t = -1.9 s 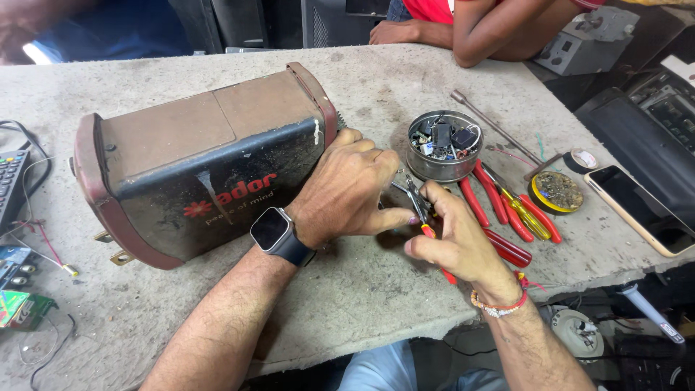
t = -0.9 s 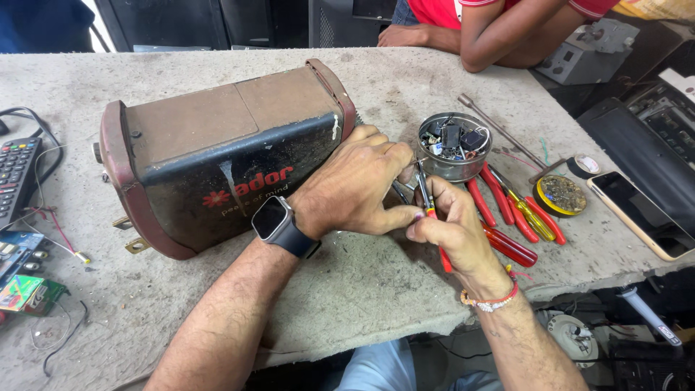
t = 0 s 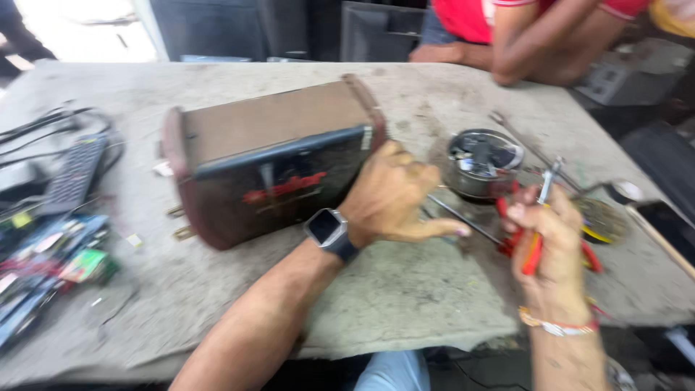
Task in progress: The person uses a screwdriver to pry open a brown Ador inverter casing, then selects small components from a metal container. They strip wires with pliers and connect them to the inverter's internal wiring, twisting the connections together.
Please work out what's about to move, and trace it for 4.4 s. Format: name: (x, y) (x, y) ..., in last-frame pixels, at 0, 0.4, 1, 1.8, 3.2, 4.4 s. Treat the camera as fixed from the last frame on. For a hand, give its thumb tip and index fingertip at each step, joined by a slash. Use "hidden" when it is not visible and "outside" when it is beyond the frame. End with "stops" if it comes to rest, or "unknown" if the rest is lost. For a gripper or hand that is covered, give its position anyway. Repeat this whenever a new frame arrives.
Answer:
red and yellow wire stripper pliers: (540, 215) (511, 235) (532, 221) (546, 201) (561, 205) (482, 260)
inverter power cord with blue and brown wires: hidden hidden (425, 211) (425, 211) (403, 214) (409, 212)
left hand: (466, 237)/(424, 192) (443, 203)/(438, 160) (308, 310)/(291, 312) (386, 372)/(378, 369) (452, 236)/(448, 226) (467, 227)/(469, 218)
right hand: (524, 216)/(532, 206) (491, 189)/(493, 179) (512, 237)/(523, 234) (470, 223)/(473, 217) (545, 249)/(594, 170) (467, 305)/(477, 225)

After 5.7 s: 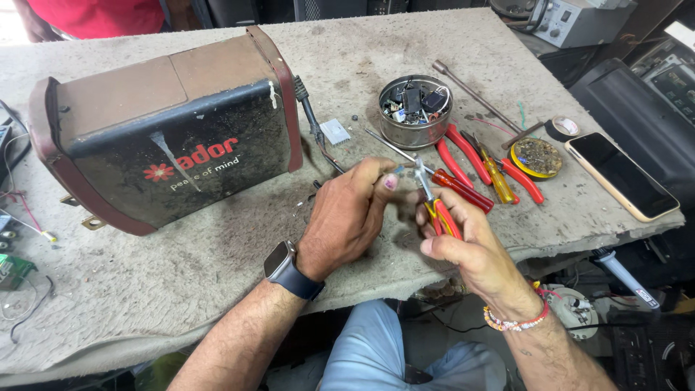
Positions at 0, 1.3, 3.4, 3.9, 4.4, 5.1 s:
red and yellow wire stripper pliers: (434, 206) (420, 217) hidden hidden hidden hidden
white spliced test cable with black leads: hidden hidden hidden outside outside (282, 377)
left hand: (389, 181)/(393, 166) (408, 196)/(395, 184) outside outside outside outside
right hand: (427, 246)/(409, 197) (413, 265)/(401, 203) unknown

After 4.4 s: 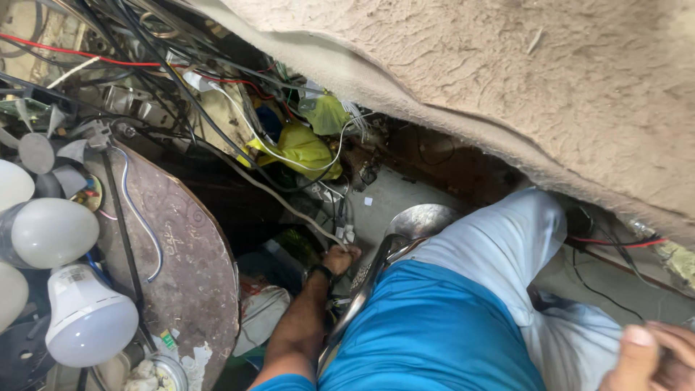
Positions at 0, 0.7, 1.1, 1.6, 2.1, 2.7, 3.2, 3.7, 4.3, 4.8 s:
white spliced test cable with black leads: (309, 223) (426, 210) (475, 197) (453, 210) (433, 229) (414, 228) (442, 247) outside outside outside
left hand: (365, 242)/(367, 243) (324, 211)/(336, 230) (393, 198)/(405, 198) (444, 238)/(450, 252) (232, 151)/(201, 129) (210, 136)/(170, 103) (406, 222)/(417, 215) outside outside outside
right hand: (618, 330)/(637, 322) (543, 142)/(526, 145) (469, 228)/(456, 235) (470, 181)/(454, 166) (447, 212)/(438, 213) (437, 242)/(427, 231) (479, 258)/(474, 245) outside outside outside

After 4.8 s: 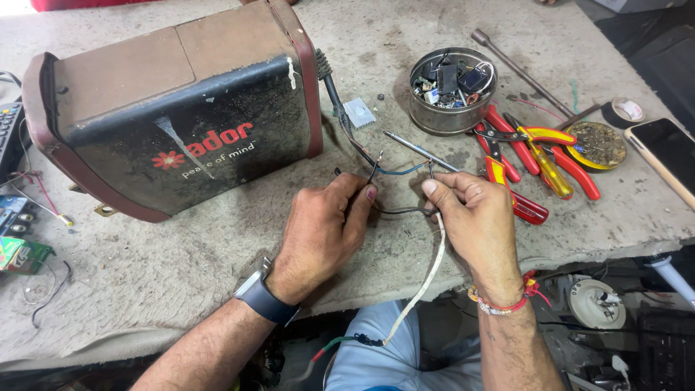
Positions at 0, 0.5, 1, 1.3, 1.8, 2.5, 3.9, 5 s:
left hand: (372, 191)/(367, 193) (371, 192)/(365, 192) (372, 190)/(366, 191) (370, 188)/(363, 191) (371, 188)/(364, 192) (367, 188)/(360, 194) (366, 185)/(361, 188) (355, 178)/(351, 186)

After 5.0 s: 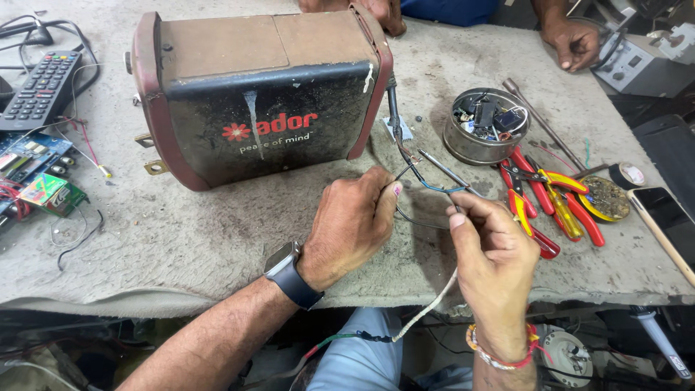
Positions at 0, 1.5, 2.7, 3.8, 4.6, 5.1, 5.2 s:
right hand: (458, 214)/(460, 194) (465, 204)/(474, 190) (464, 201)/(465, 193) stops

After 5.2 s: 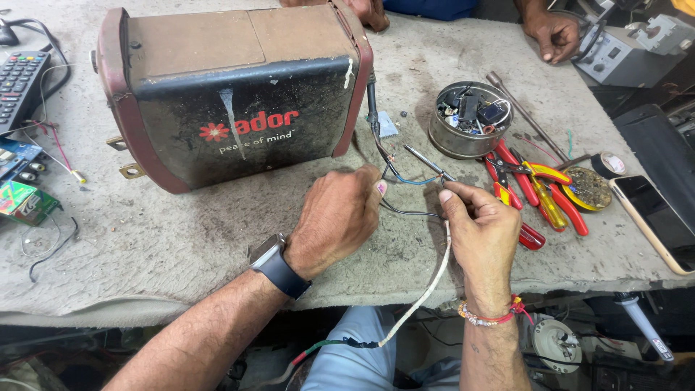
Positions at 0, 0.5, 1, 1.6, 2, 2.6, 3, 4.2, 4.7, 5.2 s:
white spliced test cable with black leads: (437, 279) (437, 279) (446, 268) (475, 214) (443, 278) (418, 302) (423, 299) (426, 265) (424, 289) (429, 289)
left hand: (376, 188)/(370, 189) (380, 184)/(375, 189) (389, 175)/(390, 167) (411, 181)/(405, 162) (390, 184)/(388, 172) (379, 181)/(373, 180) (379, 187)/(373, 185) (104, 32)/(123, 58) (54, 46)/outside (414, 204)/(375, 202)
right hand: (445, 194)/(448, 184) (445, 193)/(447, 184) (458, 189)/(462, 177) (493, 170)/(500, 162) (463, 187)/(472, 173) (437, 209)/(446, 194) (433, 222)/(439, 209) (445, 198)/(450, 191) (444, 215)/(450, 205) (445, 221)/(450, 212)

